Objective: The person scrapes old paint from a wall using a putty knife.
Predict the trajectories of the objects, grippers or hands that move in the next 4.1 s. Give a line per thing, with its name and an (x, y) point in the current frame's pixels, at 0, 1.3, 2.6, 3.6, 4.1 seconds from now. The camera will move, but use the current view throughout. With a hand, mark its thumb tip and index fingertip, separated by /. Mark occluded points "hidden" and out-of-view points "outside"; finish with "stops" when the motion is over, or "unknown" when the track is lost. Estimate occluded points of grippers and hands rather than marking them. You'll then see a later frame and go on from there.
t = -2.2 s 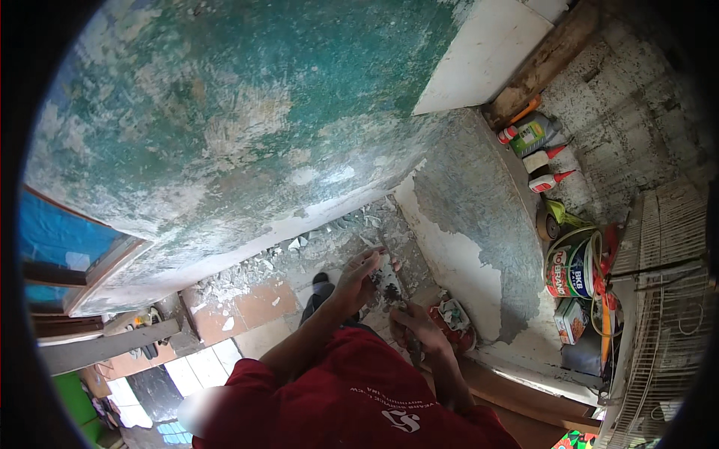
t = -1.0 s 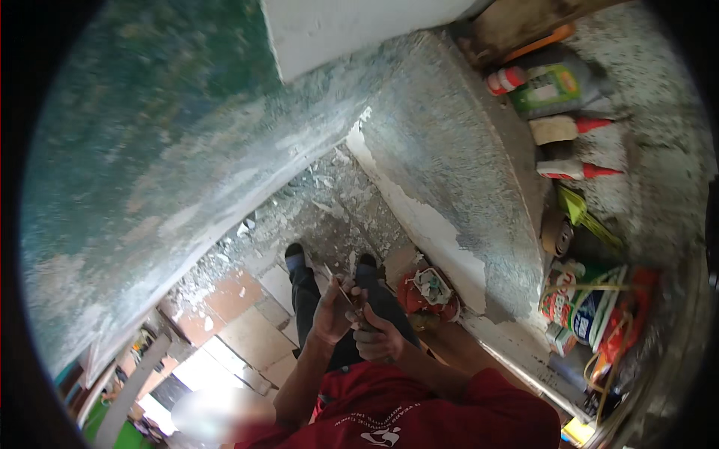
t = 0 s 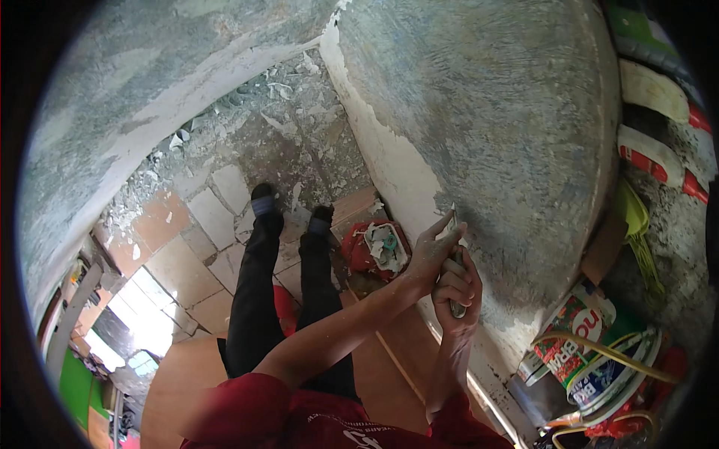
putty knife: (455, 256) (442, 230) (437, 233) (432, 227) (439, 242)
left hand: (464, 226)/(452, 213) (447, 197)/(447, 192) (444, 206)/(440, 197) (436, 199)/(437, 195) (447, 212)/(442, 203)
right hand: (467, 256)/(459, 250) (448, 224)/(445, 232) (446, 230)/(438, 231) (440, 224)/(432, 225) (450, 240)/(441, 240)

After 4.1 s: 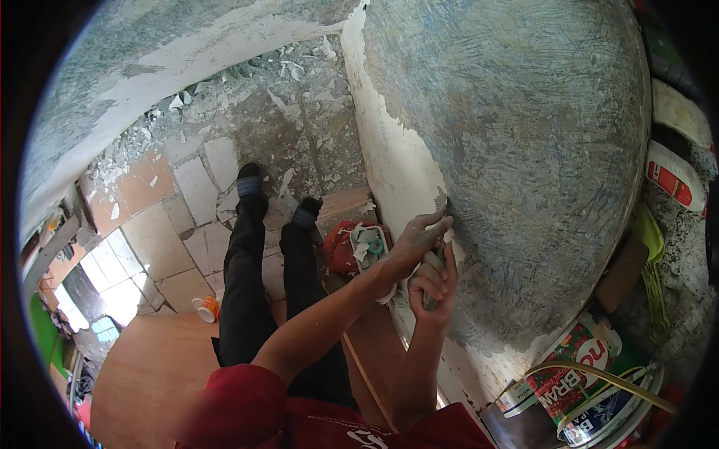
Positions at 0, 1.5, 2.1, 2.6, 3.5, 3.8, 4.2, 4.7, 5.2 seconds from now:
putty knife: (437, 249) (434, 235) (438, 246) (437, 245) (435, 247) (432, 235) (431, 227) (427, 221) (425, 216)
left hand: (451, 217)/(445, 208) (449, 202)/(443, 197) (453, 211)/(447, 204) (451, 213)/(449, 207) (452, 218)/(448, 208) (446, 202)/(441, 194) (444, 196)/(439, 189) (440, 191)/(435, 186) (437, 188)/(439, 186)
right hand: (450, 248)/(442, 245) (448, 232)/(436, 231) (452, 242)/(443, 242) (451, 241)/(441, 240) (448, 244)/(438, 243) (445, 234)/(436, 239) (442, 224)/(434, 226) (438, 220)/(431, 222) (435, 214)/(429, 216)

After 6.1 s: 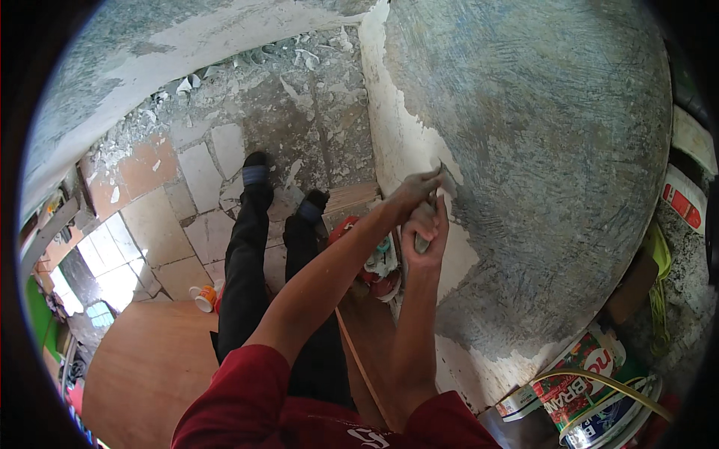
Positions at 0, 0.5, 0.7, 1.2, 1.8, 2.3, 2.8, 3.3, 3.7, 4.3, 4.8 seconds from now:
putty knife: (430, 203) (430, 206) (433, 204) (445, 252) (441, 237) (442, 224) (440, 224) (442, 229) (443, 236) (442, 246) (440, 253)
left hand: (443, 177)/(442, 175) (443, 179)/(438, 173) (444, 179)/(440, 173) (464, 224)/(457, 207) (465, 206)/(459, 193) (461, 190)/(455, 181) (462, 191)/(455, 181) (463, 198)/(456, 186) (465, 207)/(458, 194) (465, 215)/(460, 201) (464, 223)/(459, 208)
right hand: (443, 201)/(437, 207) (442, 204)/(436, 214) (446, 202)/(438, 206) (453, 249)/(451, 250) (440, 244)/(441, 253) (441, 227)/(444, 232) (439, 225)/(441, 224) (441, 231)/(442, 231) (442, 241)/(446, 251) (442, 248)/(447, 262) (439, 254)/(443, 262)

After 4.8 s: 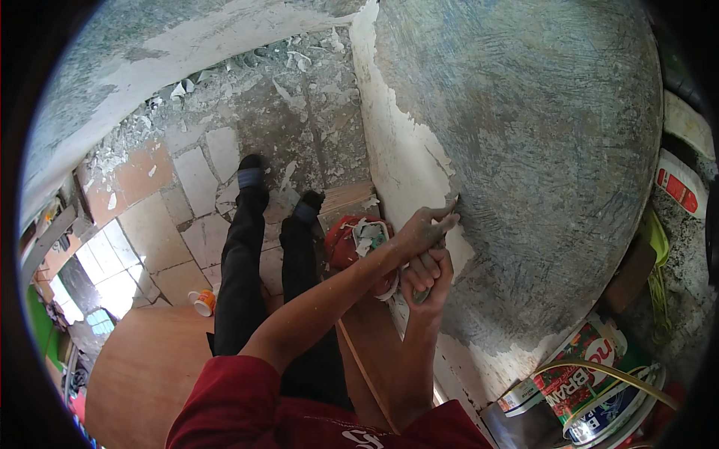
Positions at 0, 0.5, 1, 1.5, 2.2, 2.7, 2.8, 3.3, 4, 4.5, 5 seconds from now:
putty knife: (436, 248) (436, 244) (434, 236) (432, 232) (433, 223) (432, 224) (437, 241) (440, 233) (431, 201) (431, 212) (431, 219)
left hand: (459, 218)/(454, 203) (457, 213)/(452, 200) (453, 204)/(447, 192) (451, 198)/(447, 186) (452, 190)/(447, 182) (452, 192)/(445, 182) (459, 206)/(451, 194) (461, 197)/(454, 190) (450, 170)/(447, 172) (447, 179)/(444, 176) (448, 187)/(447, 183)
right hand: (435, 249)/(438, 257) (434, 242)/(439, 257) (433, 237)/(435, 245) (431, 232)/(434, 232) (429, 224)/(433, 227) (432, 227)/(435, 230) (435, 242)/(438, 243) (441, 233)/(444, 234) (429, 202)/(433, 209) (427, 211)/(435, 224) (429, 222)/(432, 224)

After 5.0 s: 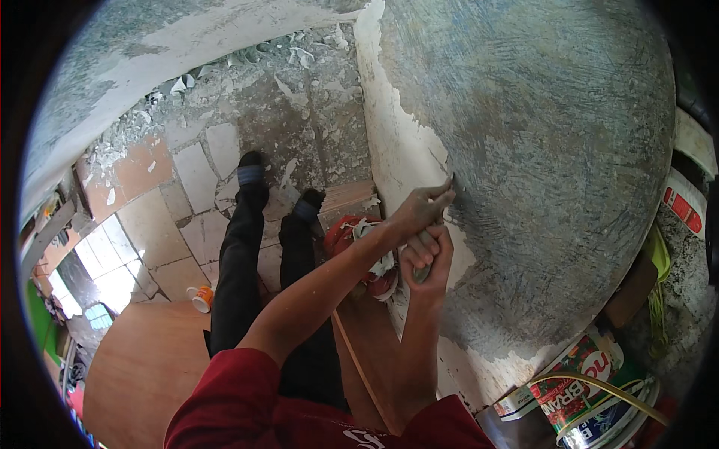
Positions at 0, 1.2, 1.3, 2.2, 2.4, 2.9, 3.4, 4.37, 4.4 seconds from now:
putty knife: (434, 226) (430, 213) (431, 221) (430, 207) (438, 223) (433, 201) (436, 202) (426, 201) (428, 202)
left hand: (452, 193)/(450, 188) (449, 184)/(443, 178) (451, 194)/(446, 184) (449, 177)/(446, 172) (457, 189)/(453, 181) (449, 168)/(444, 168) (455, 174)/(447, 166) (447, 179)/(444, 173) (447, 180)/(443, 175)
right hand: (432, 229)/(435, 232) (428, 216)/(431, 215) (429, 222)/(432, 221) (427, 204)/(431, 208) (438, 221)/(441, 229) (434, 200)/(440, 211) (437, 202)/(442, 206) (428, 201)/(433, 209) (428, 201)/(433, 210)

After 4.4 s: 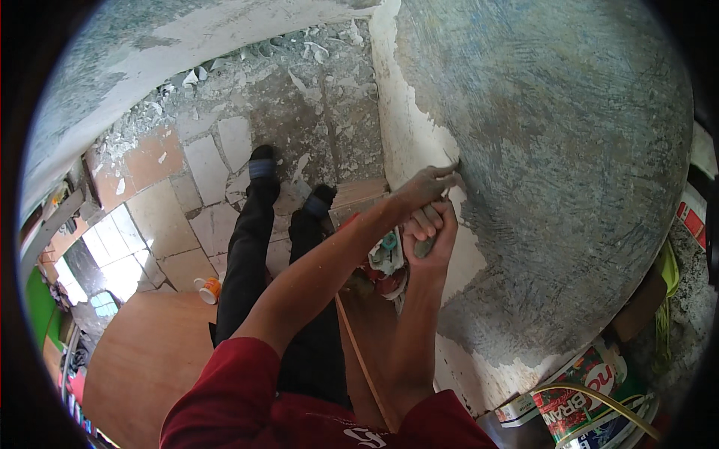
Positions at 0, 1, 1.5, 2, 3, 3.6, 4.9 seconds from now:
putty knife: (438, 202) (436, 222) (438, 217) (436, 203) (435, 192) (441, 220) (441, 194)
left hand: (458, 180)/(454, 175) (454, 189)/(452, 190) (455, 186)/(453, 177) (453, 175)/(451, 172) (452, 165)/(451, 179) (464, 189)/(461, 178) (456, 162)/(453, 157)
right hand: (438, 201)/(443, 210) (436, 221)/(442, 235) (438, 215)/(443, 224) (437, 206)/(441, 208) (432, 191)/(438, 192) (440, 219)/(446, 227) (440, 190)/(447, 208)

